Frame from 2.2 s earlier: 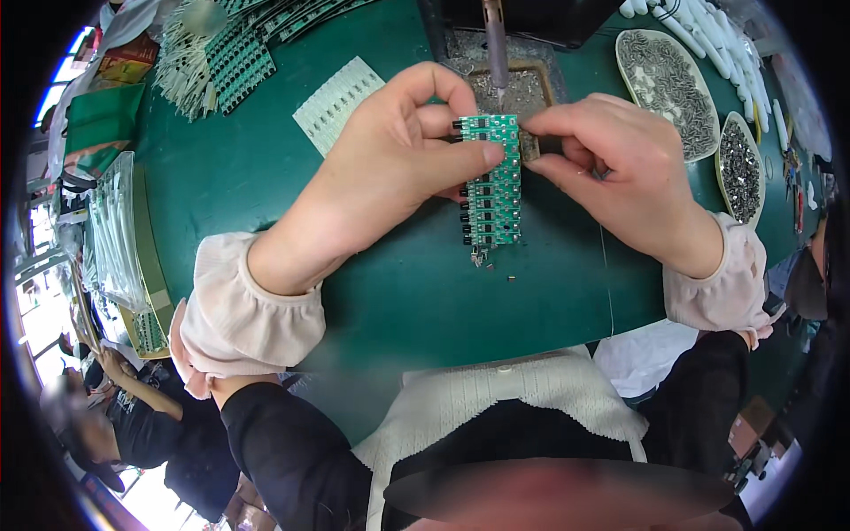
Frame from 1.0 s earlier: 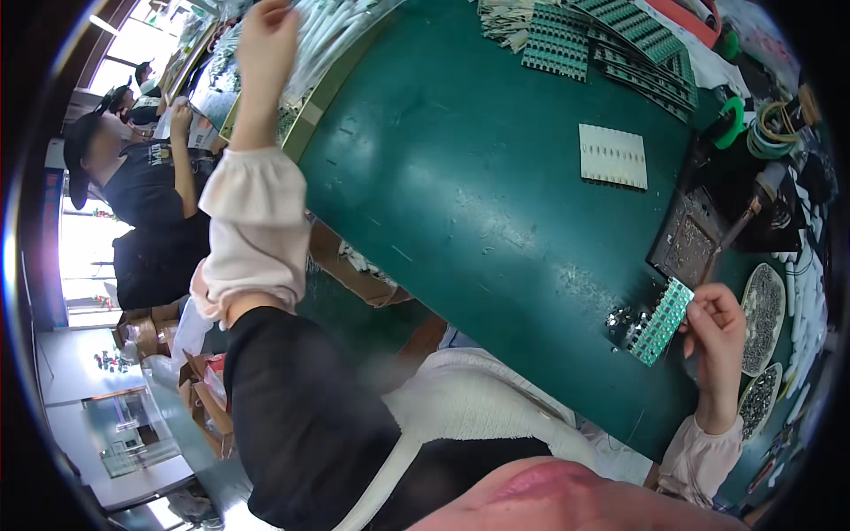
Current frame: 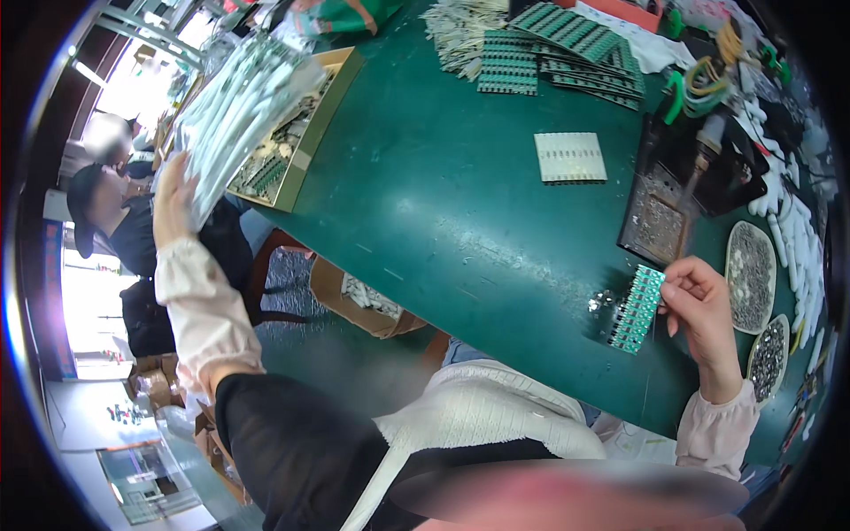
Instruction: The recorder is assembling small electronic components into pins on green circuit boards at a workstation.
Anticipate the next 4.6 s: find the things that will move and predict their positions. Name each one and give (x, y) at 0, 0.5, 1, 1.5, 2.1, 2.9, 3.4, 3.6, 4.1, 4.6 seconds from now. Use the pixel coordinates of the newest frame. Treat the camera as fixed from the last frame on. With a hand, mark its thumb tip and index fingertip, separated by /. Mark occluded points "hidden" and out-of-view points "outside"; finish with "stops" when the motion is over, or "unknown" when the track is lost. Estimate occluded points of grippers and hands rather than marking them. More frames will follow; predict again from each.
green circuit board panel: (636, 309) (628, 319) (626, 318) (628, 323) (620, 291) (638, 258) (647, 243) (648, 245) (653, 242) (653, 239)
clear plastic bag of white tubes: (242, 117) (410, 30) outside hidden hidden hidden hidden hidden hidden hidden
thin solder wire: (648, 372) (647, 361) (649, 367) (653, 373) (646, 349) (656, 330) (676, 331) (674, 331) (670, 330) (666, 327)
small flat metal holder: hidden hidden hidden hidden (647, 285) (666, 251) (676, 232) (677, 232) (681, 227) (681, 224)
left hand: (190, 176)/(187, 151) (291, 38)/(311, 21) outside outside (624, 255)/(627, 241) (650, 239)/(652, 220) (650, 217)/(648, 198) (655, 218)/(653, 199) (655, 210)/(649, 188) (655, 204)/(645, 181)
right hand: (665, 286)/(666, 281) (659, 297)/(660, 291) (650, 297)/(649, 292) (643, 306)/(644, 297) (648, 272)/(646, 265) (670, 257)/(667, 237) (687, 254)/(692, 254) (684, 256)/(690, 254) stops

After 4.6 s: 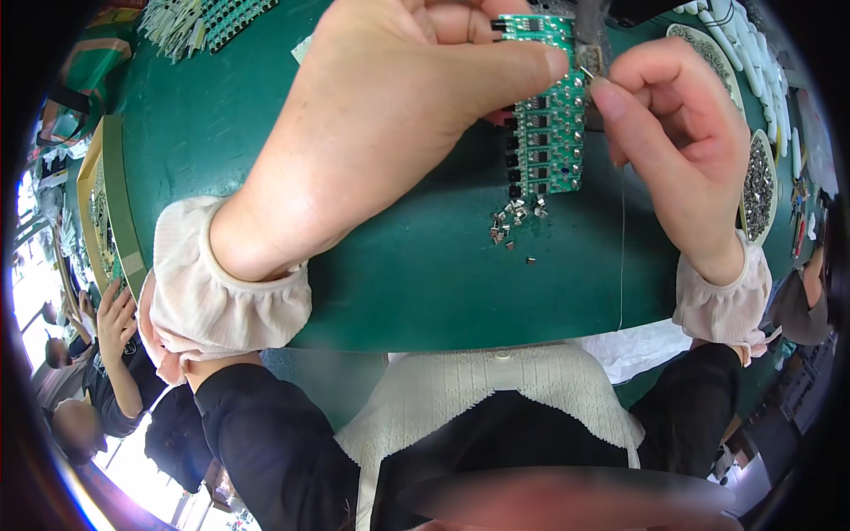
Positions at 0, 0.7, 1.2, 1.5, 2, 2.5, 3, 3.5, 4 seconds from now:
green circuit board panel: (545, 106) (534, 131) (533, 116) (517, 141) (533, 154) (488, 186) (545, 194) (555, 178) (547, 196)
shallow yellow cardboard tray: (106, 219) (106, 219) (106, 219) (106, 219) (106, 219) (106, 219) (106, 219) (132, 201) (135, 213)
thin solder wire: (623, 236) (637, 251) (629, 290) (618, 273) (627, 233) (603, 276) (614, 270) (621, 275) (620, 283)
small flat metal holder: (588, 61) (588, 90) hidden hidden hidden hidden hidden hidden hidden
left hand: (518, 46)/(482, 15) (525, 76)/(498, 28) (529, 69)/(501, 24) (510, 103)/(492, 62) (539, 129)/(534, 90) (504, 154)/(486, 125) (544, 185)/(509, 134) (136, 296)/(147, 299) (150, 304)/(156, 296)
right hand: (607, 98)/(613, 93) (622, 111)/(637, 107) (574, 196)/(573, 178) (591, 191)/(589, 176) (608, 140)/(604, 111) (571, 183)/(571, 170) (566, 159)/(570, 158) (573, 161)/(572, 154) (568, 176)/(576, 172)

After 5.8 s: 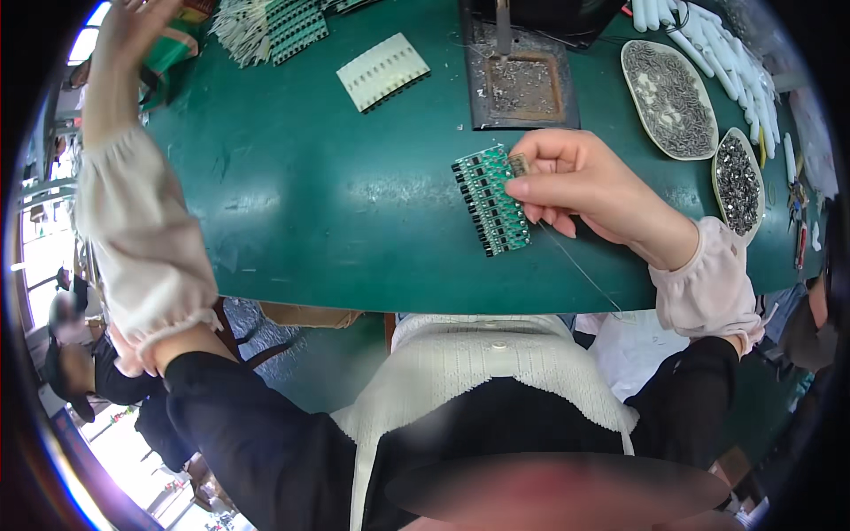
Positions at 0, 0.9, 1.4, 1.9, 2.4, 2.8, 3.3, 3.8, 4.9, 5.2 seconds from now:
green circuit board panel: (493, 200) (470, 132) (477, 166) (488, 166) (486, 167) (487, 178) (479, 148) hidden (475, 126) (468, 132)
thin solder wire: (576, 263) (593, 277) (563, 224) (574, 227) (578, 232) (580, 234) (566, 210) (577, 204) (573, 205) (565, 242)
small flat metal holder: (519, 165) (513, 150) (509, 142) (517, 138) (517, 139) (521, 144) (511, 113) hidden (508, 82) hidden
right hand: (508, 183)/(513, 186) (520, 212)/(516, 189) (534, 158)/(524, 142) (537, 144)/(528, 129) (540, 163)/(526, 131) (540, 160)/(526, 125) (543, 135)/(539, 103) (540, 96)/(547, 87) (533, 91)/(547, 93) (534, 172)/(534, 161)

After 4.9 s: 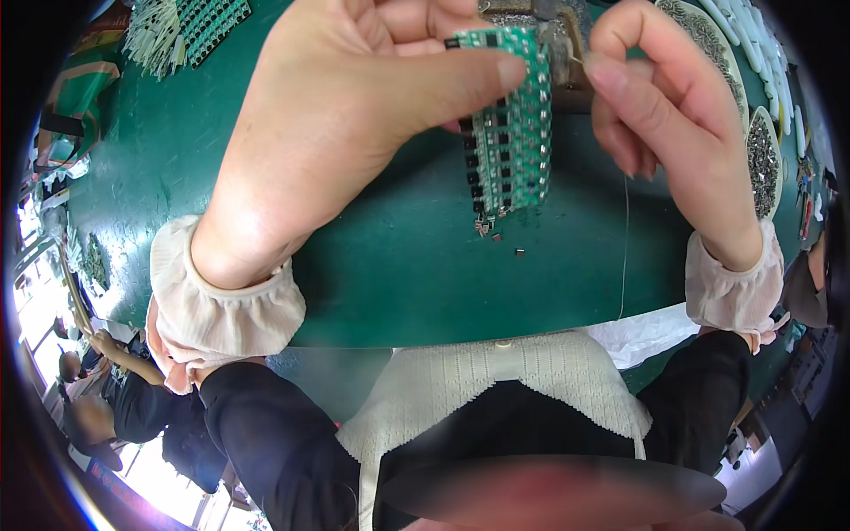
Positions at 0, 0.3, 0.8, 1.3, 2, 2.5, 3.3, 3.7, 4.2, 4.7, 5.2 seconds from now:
green circuit board panel: (506, 122) (493, 126) (511, 114) (502, 121) (492, 156) (499, 166) (508, 178) (507, 180) (510, 189) (509, 195) (503, 158)
thin solder wire: (627, 232) (603, 261) hidden hidden (591, 276) (596, 237) (607, 263) (614, 270) (612, 264) (612, 263) (599, 236)
small flat metal holder: (559, 58) hidden hidden hidden (542, 111) (544, 123) (552, 133) (548, 135) (560, 136) (559, 134) (552, 105)
left hand: (496, 73)/outside (484, 77)/(448, 13) (487, 59)/outside (491, 69)/(456, 17) (484, 116)/(486, 59) (494, 140)/(506, 94) (505, 140)/(503, 101) (503, 132)/(493, 103) (504, 158)/(510, 79) (505, 162)/(509, 74) (491, 127)/(494, 31)
right hand: (583, 69)/(601, 73) (567, 167)/(569, 153) (647, 76)/(614, 109) (652, 224)/(631, 188) (576, 206)/(572, 193) (587, 138)/(574, 120) (577, 139)/(577, 123) (575, 149)/(567, 121) (575, 154)/(565, 111) (574, 150)/(564, 111) (584, 140)/(550, 56)

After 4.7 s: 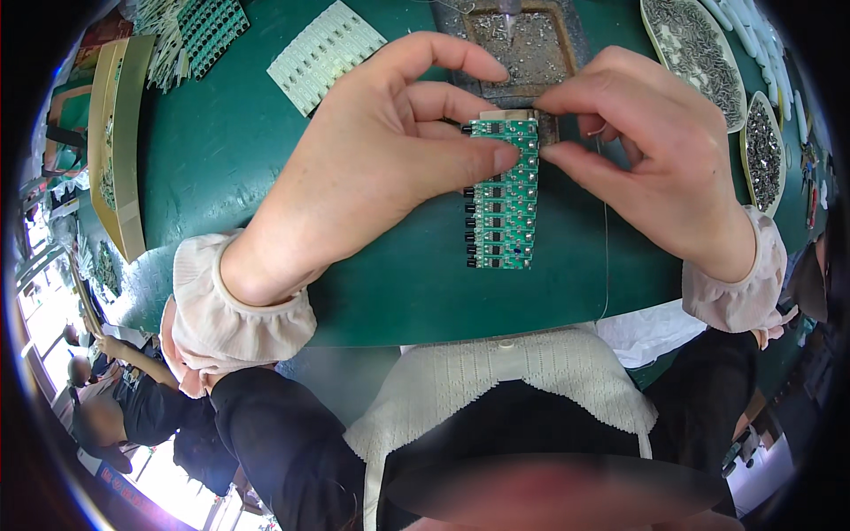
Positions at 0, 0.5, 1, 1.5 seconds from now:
green circuit board panel: (502, 191) (493, 154) (499, 127) (482, 125)
thin solder wire: (607, 255) (593, 227) (615, 211) (607, 210)
small flat metal holder: (549, 129) (538, 100) (540, 57) (521, 49)
left hand: (496, 159)/(497, 73) (479, 125)/(479, 33) (487, 74)/(451, 13) (476, 119)/(438, 34)
right hand: (565, 145)/(550, 105) (574, 133)/(534, 53) (575, 75)/(593, 60) (572, 72)/(590, 56)

